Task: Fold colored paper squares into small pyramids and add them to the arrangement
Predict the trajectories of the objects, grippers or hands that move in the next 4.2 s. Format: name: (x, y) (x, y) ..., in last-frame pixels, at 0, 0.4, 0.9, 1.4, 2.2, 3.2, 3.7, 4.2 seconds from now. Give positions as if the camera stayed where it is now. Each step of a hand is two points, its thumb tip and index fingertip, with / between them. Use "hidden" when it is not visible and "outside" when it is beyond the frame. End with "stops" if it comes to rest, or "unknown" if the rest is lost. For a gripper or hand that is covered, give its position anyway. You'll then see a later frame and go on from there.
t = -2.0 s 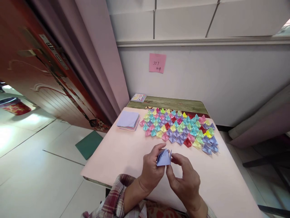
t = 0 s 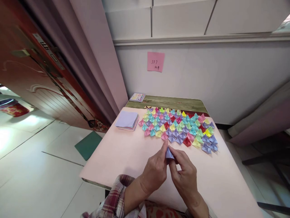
folded lavender paper: (169, 154) (170, 156) (169, 157) (167, 160) (165, 153) (167, 155) (168, 156) (166, 154)
left hand: (166, 159)/(168, 141) (166, 158)/(169, 142) (167, 157)/(174, 148) (170, 158)/(164, 140) (167, 156)/(167, 149) (163, 159)/(163, 153) (166, 154)/(164, 154) (165, 150)/(164, 147)
right hand: (174, 159)/(168, 147) (175, 158)/(172, 153) (178, 157)/(172, 154) (169, 153)/(169, 154) (172, 158)/(169, 153) (172, 160)/(172, 160) (173, 157)/(175, 156) (171, 153)/(171, 149)

